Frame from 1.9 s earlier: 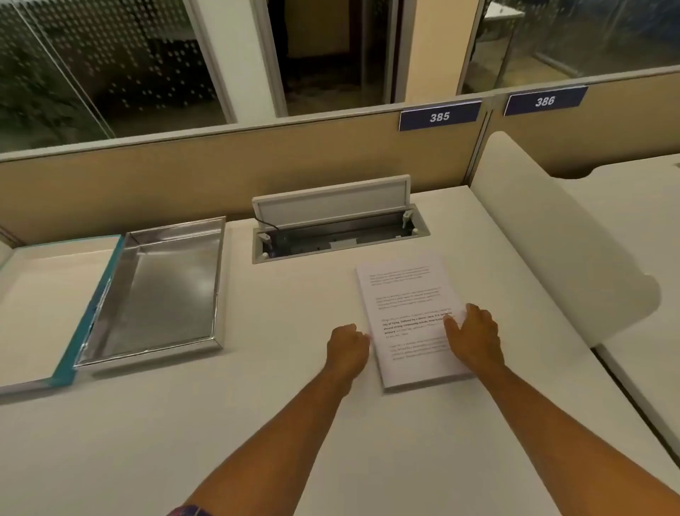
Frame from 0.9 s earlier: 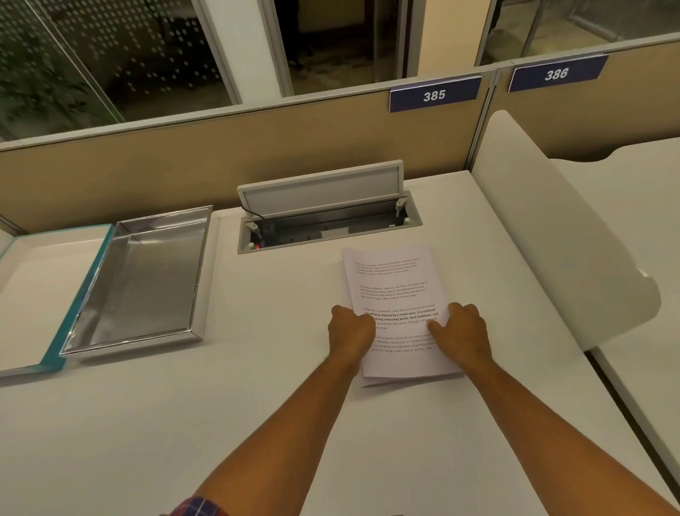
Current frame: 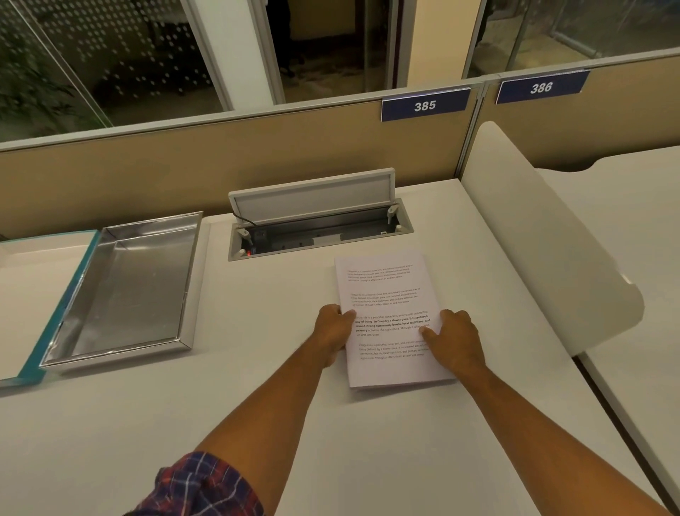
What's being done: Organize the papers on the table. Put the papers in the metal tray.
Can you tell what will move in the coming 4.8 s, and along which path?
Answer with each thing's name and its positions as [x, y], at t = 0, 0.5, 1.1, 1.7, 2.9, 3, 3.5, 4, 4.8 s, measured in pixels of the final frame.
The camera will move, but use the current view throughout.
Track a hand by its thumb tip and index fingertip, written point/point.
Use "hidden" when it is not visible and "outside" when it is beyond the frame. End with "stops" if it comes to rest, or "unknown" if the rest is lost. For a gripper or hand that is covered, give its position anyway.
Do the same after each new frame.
stack of printed papers: [389, 320] [376, 317] [245, 334] [195, 360] [233, 347] [235, 340] [137, 317] [114, 282] [120, 286]
left hand: [351, 313]/[355, 316] [331, 308]/[330, 296] [195, 356]/[198, 338] [145, 342]/[154, 315] [185, 377]/[181, 354] [182, 373]/[184, 352] [91, 330]/[107, 320] [70, 292]/[85, 288] [91, 296]/[90, 282]
right hand: [422, 329]/[441, 328] [418, 291]/[410, 295] [305, 332]/[303, 321] [258, 343]/[263, 315] [292, 364]/[285, 353] [290, 361]/[286, 352] [191, 314]/[198, 311] [155, 273]/[168, 277] [153, 287]/[175, 275]

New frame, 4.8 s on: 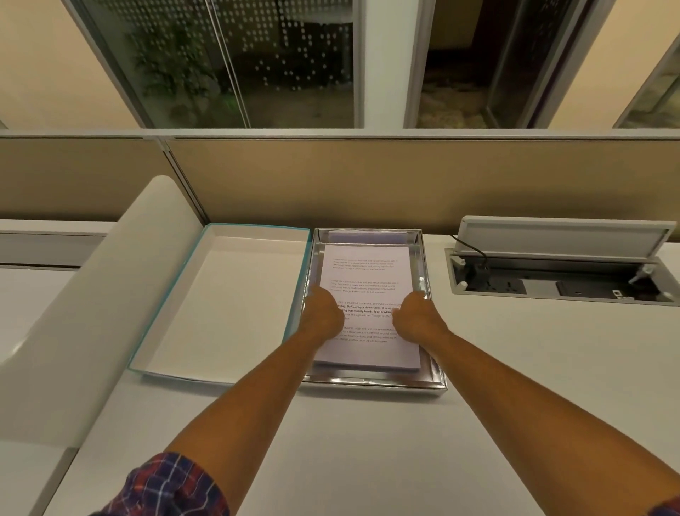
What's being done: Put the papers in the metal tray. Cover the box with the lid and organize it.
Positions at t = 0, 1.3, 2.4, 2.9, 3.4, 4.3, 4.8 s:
teal and white box lid: [228, 302] [228, 299] [351, 278] [368, 293] [368, 293] [368, 302] [366, 305]
left hand: [338, 311]/[329, 292] [209, 361]/[185, 361] [359, 363]/[354, 318] [377, 393]/[381, 342] [301, 336]/[302, 349] [331, 319]/[314, 286] [380, 296]/[361, 261]
right hand: [395, 313]/[409, 301] [378, 386]/[394, 347] [441, 303]/[423, 295] [441, 339]/[442, 351] [438, 343]/[440, 361] [415, 344]/[440, 325] [376, 334]/[403, 301]

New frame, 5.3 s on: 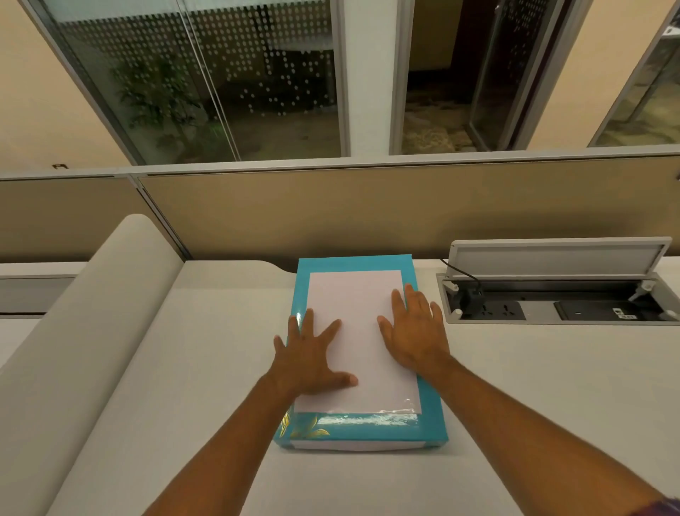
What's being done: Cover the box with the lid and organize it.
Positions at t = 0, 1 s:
left hand: [358, 377]/[334, 318] [347, 413]/[328, 335]
right hand: [382, 316]/[397, 291] [398, 359]/[411, 319]

